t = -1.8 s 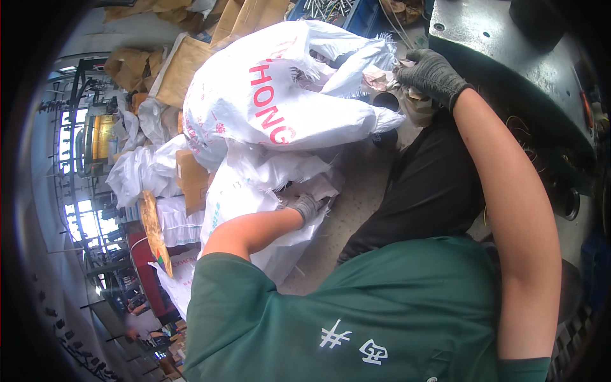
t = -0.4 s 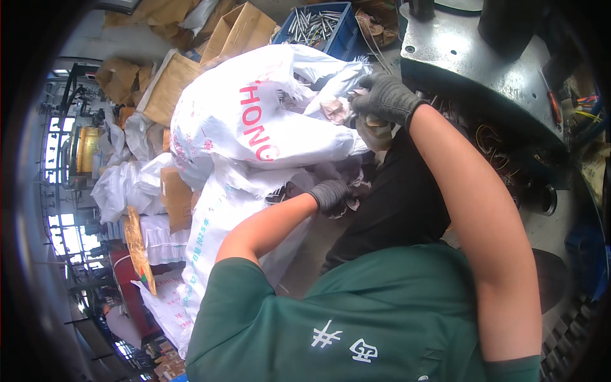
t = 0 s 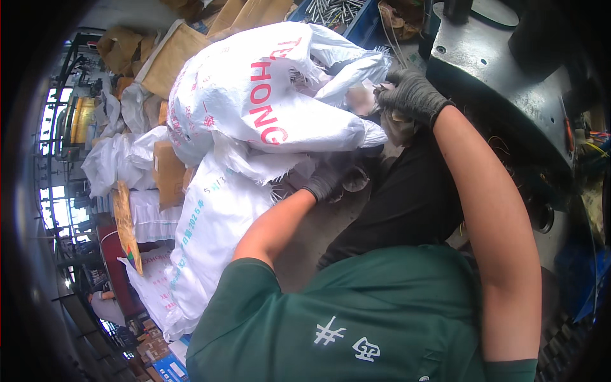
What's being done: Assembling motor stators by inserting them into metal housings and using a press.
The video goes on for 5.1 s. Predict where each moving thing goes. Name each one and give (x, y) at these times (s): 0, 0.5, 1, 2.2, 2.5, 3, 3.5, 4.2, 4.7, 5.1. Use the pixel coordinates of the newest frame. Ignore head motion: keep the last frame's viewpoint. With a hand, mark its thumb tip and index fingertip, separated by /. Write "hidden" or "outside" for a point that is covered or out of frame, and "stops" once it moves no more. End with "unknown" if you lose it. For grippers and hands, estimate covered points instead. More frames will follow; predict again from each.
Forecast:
white woven sack with teal print: (220, 215) (220, 215) (220, 215) (229, 239) (230, 234) (233, 230) (231, 228) (209, 237) stops
bundle of crumpled wrapping paper: (393, 117) (395, 119) (395, 117) (369, 73) (366, 72) (370, 78) (365, 81) (376, 79) (391, 81) (393, 80)
pinkish paper wrapper: (353, 179) (356, 180) (357, 156) hidden hidden hidden hidden hidden hidden hidden
pinkish paper wrapper: hidden hidden hidden hidden hidden hidden hidden (309, 199) (361, 136) (356, 166)
shiny cylindrical metal housing: hidden hidden hidden hidden hidden hidden hidden (304, 203) (358, 146) (361, 163)
left hand: (342, 183)/(361, 160) (351, 173)/(356, 162) (354, 144)/(367, 136) (235, 207)/(233, 198) (203, 162)/(195, 160) (211, 168)/(204, 163) (233, 187)/(220, 163) (295, 200)/(292, 192) (346, 133)/(350, 127) (339, 163)/(343, 158)
right hand: (380, 96)/(383, 84) (381, 101)/(384, 86) (379, 99)/(373, 80) (362, 55)/(374, 50) (356, 58)/(372, 51) (366, 66)/(375, 55) (355, 72)/(365, 59) (370, 71)/(377, 57) (384, 71)/(390, 59) (385, 68)/(394, 60)

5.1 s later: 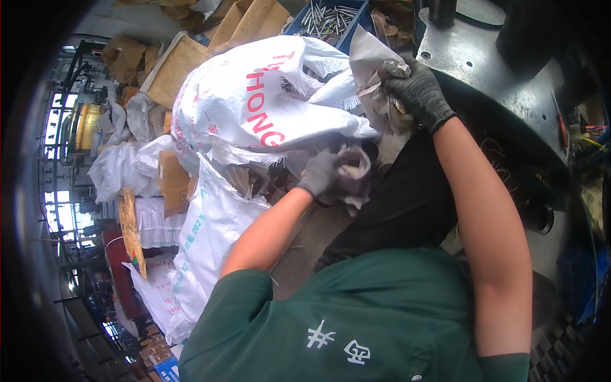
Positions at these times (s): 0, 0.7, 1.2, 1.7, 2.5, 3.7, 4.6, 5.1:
bundle of crumpled wrapping paper: (384, 86) (369, 92) (367, 100) (352, 105) (337, 106) (345, 94) (305, 140) (324, 72)
pinkish paper wrapper: (353, 172) (310, 237) (326, 226) (325, 212) (350, 153) (320, 120) hidden hidden
pinkish paper wrapper: hidden hidden hidden hidden hidden (263, 185) (326, 180) hidden
shiny cylindrical metal housing: (351, 167) (313, 215) (330, 193) stops
shiny cylindrical metal housing: hidden hidden hidden hidden hidden (282, 190) (305, 211) (305, 211)
left hand: (337, 169)/(340, 164) (310, 255)/(311, 248) (329, 237)/(330, 228) (319, 223)/(318, 216) (335, 128)/(337, 114) (261, 180)/(260, 171) (309, 126)/(305, 121) (357, 86)/(357, 71)
right hand: (374, 75)/(385, 67) (376, 77)/(385, 67) (374, 81)/(384, 69) (372, 89)/(371, 78) (360, 99)/(361, 81) (369, 76)/(369, 62) (352, 117)/(346, 107) (356, 73)/(365, 54)

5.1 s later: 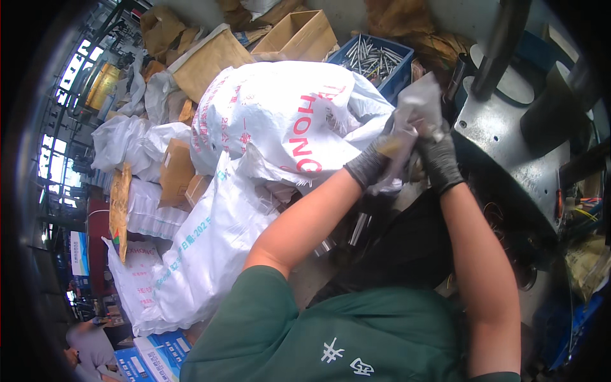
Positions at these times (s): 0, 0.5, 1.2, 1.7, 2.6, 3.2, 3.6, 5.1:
white woven sack with red lettering: (284, 119) (289, 110) (282, 133) (263, 133) (271, 141) (281, 138) (297, 137) (327, 124)
bundle of crumpled wrapping paper: (409, 126) (368, 136) (261, 125) (301, 136) (346, 134) (381, 134) stops
left hand: (414, 139)/(415, 125) (364, 103)/(374, 103) (238, 112)/(246, 103) (297, 103)/(303, 110) (242, 127)/(243, 127) (280, 134)/(280, 122) (286, 149)/(283, 138) (535, 120)/(528, 123)
right hand: (412, 127)/(422, 110) (389, 135)/(407, 120) (346, 113)/(371, 103) (317, 133)/(314, 117) (335, 147)/(336, 127) (361, 120)/(362, 110) (392, 123)/(398, 109) (556, 255)/(549, 231)

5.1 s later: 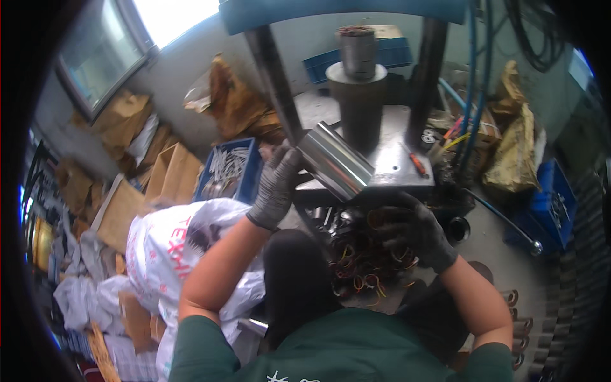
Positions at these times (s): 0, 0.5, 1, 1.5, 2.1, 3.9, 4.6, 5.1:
shiny cylindrical metal housing: (335, 160) (391, 179) (379, 172) (387, 175) (383, 175) (300, 75) (299, 22) (319, 4)
press lever with ball knob: (501, 218) (501, 218) (501, 218) (501, 218) (501, 218) (497, 175) stops
left hand: (293, 151)/(301, 152) (377, 174)/(381, 164) (370, 171)/(384, 170) (376, 180)/(380, 165) (385, 184)/(383, 168) (319, 96)/(317, 96) (318, 24)/(316, 21) outside
right hand: (411, 209)/(395, 198) (422, 193)/(397, 186) (388, 206)/(403, 175) (419, 183)/(394, 178) (385, 211)/(408, 180) (536, 143)/(546, 141) (534, 138)/(535, 137) (538, 133)/(536, 129)

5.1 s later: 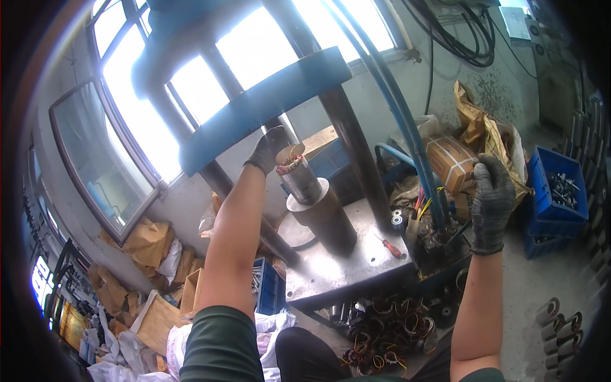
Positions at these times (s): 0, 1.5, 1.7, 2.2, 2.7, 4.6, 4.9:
shiny cylindrical metal housing: (282, 137) (300, 148) (299, 147) (302, 144) (300, 144) (304, 152) (306, 153)
press lever with ball knob: (465, 229) (470, 263) (475, 275) (475, 288) (471, 284) (467, 284) (465, 283)
left hand: (280, 133)/(285, 129) (323, 170)/(306, 164) (321, 171)/(306, 165) (326, 169)/(304, 159) (325, 169)/(304, 160) (315, 161)/(308, 157) (318, 169)/(306, 164)
right hand: (484, 166)/(483, 161) (491, 291)/(493, 281) (487, 323)/(490, 313) (481, 338)/(491, 334) (486, 329)/(493, 326) (485, 326)/(489, 326) (483, 324)/(488, 324)

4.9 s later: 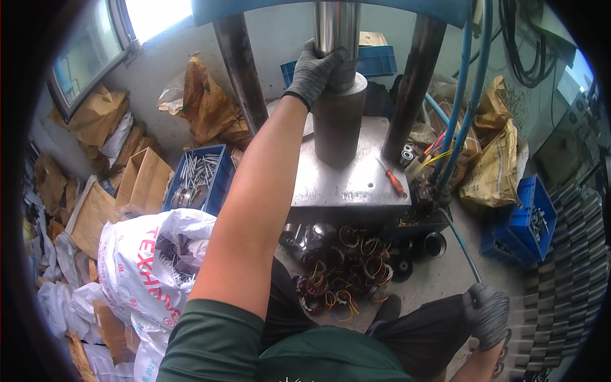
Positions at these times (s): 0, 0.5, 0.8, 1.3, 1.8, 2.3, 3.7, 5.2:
shiny cylindrical metal housing: (337, 32) (336, 39) (339, 44) (339, 51) stops
right hand: (469, 296)/(474, 298) (469, 295)/(475, 297) (470, 295)/(475, 297) (482, 289)/(478, 277) (479, 298)/(476, 291) stops

